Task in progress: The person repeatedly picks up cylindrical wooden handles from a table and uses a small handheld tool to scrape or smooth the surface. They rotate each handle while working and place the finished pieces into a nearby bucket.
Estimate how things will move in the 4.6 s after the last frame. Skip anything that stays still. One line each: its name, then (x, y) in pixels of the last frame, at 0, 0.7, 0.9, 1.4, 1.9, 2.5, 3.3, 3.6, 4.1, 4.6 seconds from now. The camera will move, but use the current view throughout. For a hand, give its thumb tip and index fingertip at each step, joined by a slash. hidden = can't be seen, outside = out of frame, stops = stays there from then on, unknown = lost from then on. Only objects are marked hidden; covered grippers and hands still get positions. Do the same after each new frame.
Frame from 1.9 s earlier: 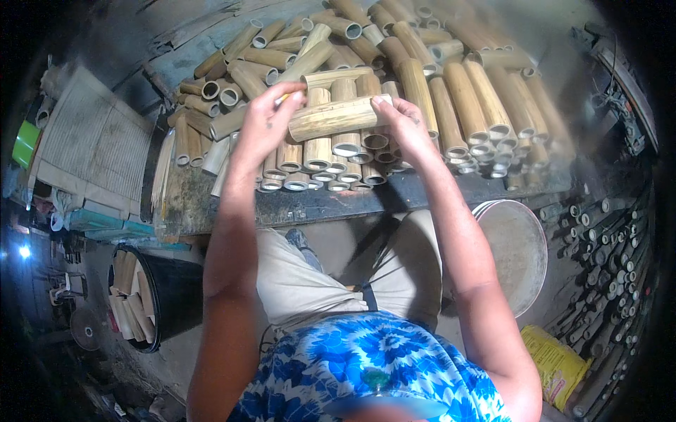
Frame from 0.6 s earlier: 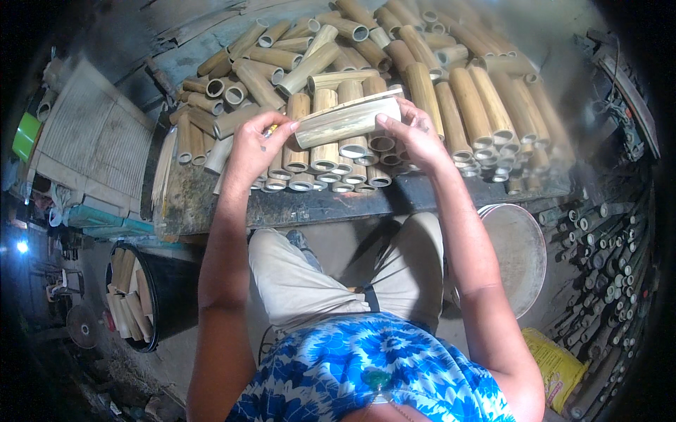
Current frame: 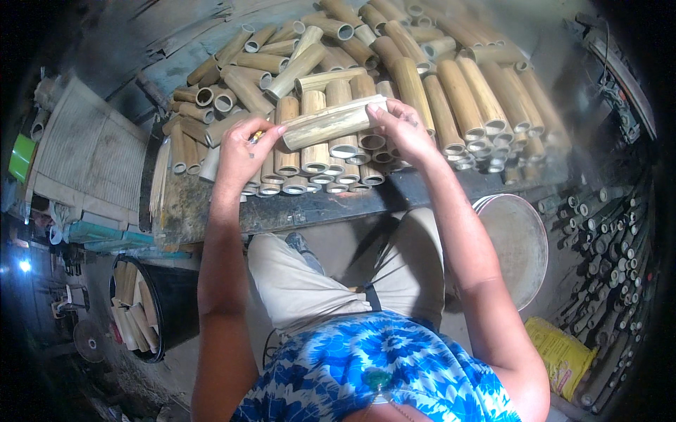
pale streaked bamboo tube: (334, 122) (335, 123) (334, 123) (336, 123) (335, 123) (335, 123) (345, 121) (340, 122) (338, 122) (464, 219)
thin bamboo measuring strip: (333, 110) (327, 112) (326, 112) (327, 112) (321, 114) (322, 113) (268, 131) (263, 133) (288, 102) (216, 121)
short yellow pencil: (257, 136) (259, 136) (259, 137) (278, 115) (287, 116) (297, 106) (338, 102) (322, 92) (237, 160) (205, 211)
left hand: (281, 131)/(273, 132) (277, 135)/(272, 128) (278, 134)/(273, 128) (287, 120)/(291, 109) (297, 120)/(299, 117) (311, 110)/(315, 107) (349, 107)/(351, 105) (338, 95)/(343, 94) (252, 152)/(248, 146) (219, 197)/(213, 187)
right hand: (370, 107)/(364, 107) (374, 103)/(366, 108) (375, 103)/(370, 110) (375, 102)/(368, 110) (375, 103)/(368, 111) (375, 104)/(367, 110) (372, 104)/(363, 109) (372, 104)/(364, 111) (377, 108)/(370, 109) (509, 196)/(489, 184)

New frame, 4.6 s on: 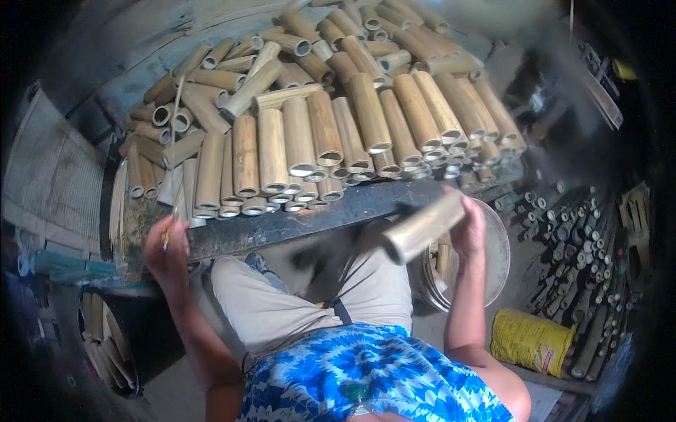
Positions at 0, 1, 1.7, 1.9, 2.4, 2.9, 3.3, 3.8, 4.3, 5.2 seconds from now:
yellowish bamboo tube: (370, 112) (370, 112) (370, 112) (370, 112) (370, 112) (355, 112) (308, 153) (298, 138) stops
thin bamboo measuring strip: (174, 142) (178, 179) (177, 198) (178, 198) (176, 196) (208, 166) (249, 71) (254, 82) (294, 106) (292, 130)
short yellow pencil: (167, 238) (172, 262) (174, 281) (175, 281) (175, 282) (183, 253) (220, 161) (227, 160) (230, 157) (218, 163)
left hand: (180, 223)/(173, 212) (181, 252)/(178, 247) (185, 268)/(180, 262) (187, 269)/(182, 263) (185, 271)/(181, 263) (196, 241)/(193, 234) (238, 148)/(237, 142) (244, 148)/(242, 146) (248, 151)/(245, 147) (243, 158)/(233, 160)
right hand: (467, 200)/(447, 191) (290, 274)/(289, 270) (265, 272)/(266, 274) (264, 275)/(264, 274) (367, 170)/(368, 159) (368, 119)/(372, 105) (340, 143)/(318, 146) (338, 126)/(345, 106) (330, 125)/(324, 122) (336, 119)/(324, 122)

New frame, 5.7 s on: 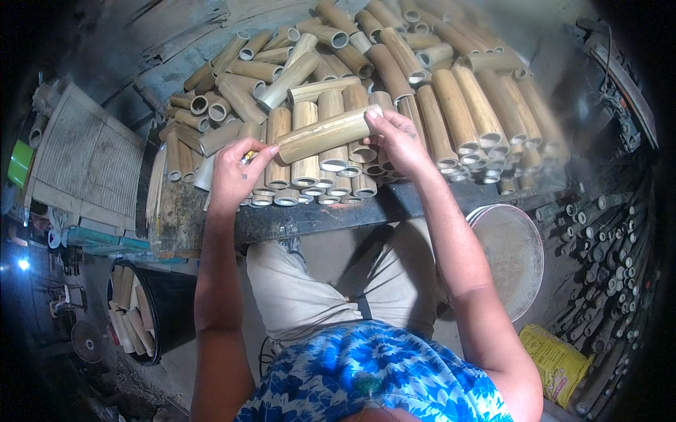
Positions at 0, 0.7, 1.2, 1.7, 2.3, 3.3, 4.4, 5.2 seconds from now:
short yellow pencil: (249, 156) (253, 157) (255, 155) (280, 136) (287, 134) (294, 132) (307, 123) (320, 122)
left hand: (275, 151)/(265, 153) (273, 152)/(266, 148) (274, 152)/(268, 146) (293, 139)/(297, 133) (296, 137)/(299, 135) (305, 134)/(310, 131) (319, 126)/(323, 123) (331, 126)/(334, 123)

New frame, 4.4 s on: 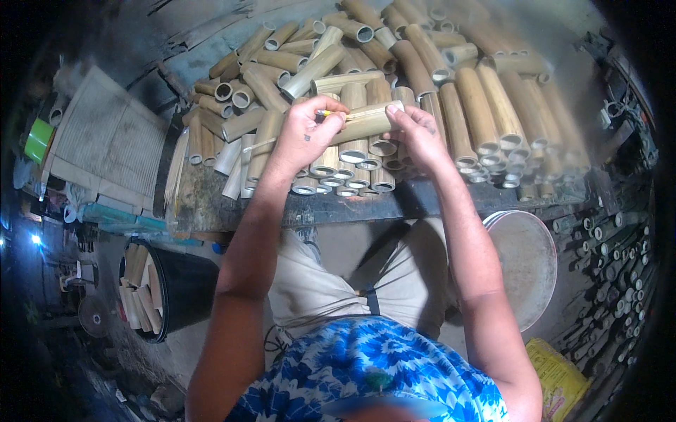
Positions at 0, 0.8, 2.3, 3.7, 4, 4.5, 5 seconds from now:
short yellow pencil: (328, 113) (341, 113) (296, 109) (275, 136) (276, 134) (277, 136) (306, 118)
left hand: (340, 116)/(344, 114) (352, 118)/(356, 115) (318, 104)/(319, 97) (299, 132)/(294, 131) (298, 135)/(293, 132) (297, 136)/(294, 128) (317, 121)/(321, 109)

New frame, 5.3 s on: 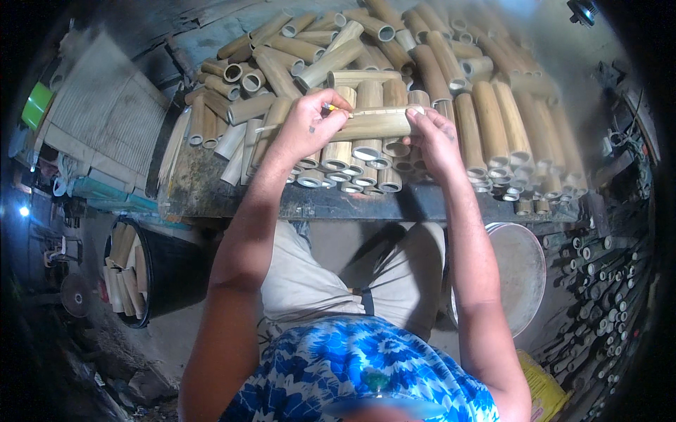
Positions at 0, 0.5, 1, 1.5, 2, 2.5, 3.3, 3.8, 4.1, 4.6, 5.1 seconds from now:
thin bamboo measuring strip: (356, 113) (360, 112) (383, 111) (356, 111) (342, 63) (372, 100) (368, 109) (367, 109) (364, 110) (360, 110) (357, 111)
short yellow pencil: (334, 108) (338, 103) (367, 104) (314, 99) (286, 119) (290, 119) (288, 117) (288, 116) (292, 119) (316, 99) (324, 106)
left hand: (344, 115)/(348, 112) (351, 111)/(355, 108) (374, 112)/(377, 111) (333, 104)/(334, 95) (306, 115)/(308, 111) (314, 118)/(310, 117) (316, 119)/(305, 119) (315, 121)/(307, 118) (311, 122)/(308, 115) (327, 108)/(332, 100) (336, 112)/(337, 111)

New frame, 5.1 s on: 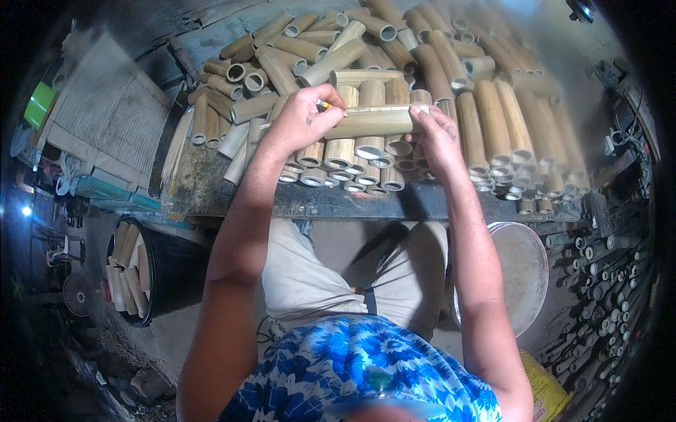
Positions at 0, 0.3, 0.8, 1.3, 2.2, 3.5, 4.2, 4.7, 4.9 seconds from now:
yellowish bamboo tube: (375, 121) (372, 122) (380, 122) (373, 122) (491, 228) hidden hidden hidden hidden
tan bamboo tube: (492, 122) (492, 122) (492, 122) (492, 122) (492, 122) (500, 121) (374, 124) (375, 117) (374, 117)
thin bamboo measuring strip: (359, 110) (357, 110) (312, 116) (375, 109) hidden (380, 163) (342, 66) (369, 94) (372, 107)
short yellow pencil: (326, 105) (324, 100) (380, 99) (365, 90) hidden (281, 212) (299, 129) (291, 121) (291, 119)
left hand: (339, 111)/(340, 110) (341, 109)/(343, 109) (392, 107)/(393, 105) (377, 98)/(380, 96) (495, 409)/(504, 388) (303, 207)/(303, 195) (320, 122)/(321, 119) (313, 118)/(312, 115) (316, 119)/(308, 117)
right hand: (417, 109)/(406, 112) (415, 109)/(404, 113) (413, 110)/(403, 115) (411, 110)/(401, 116) (525, 240)/(515, 232) (505, 152)/(523, 148) (429, 110)/(420, 118) (413, 112)/(406, 110) (413, 111)/(405, 110)

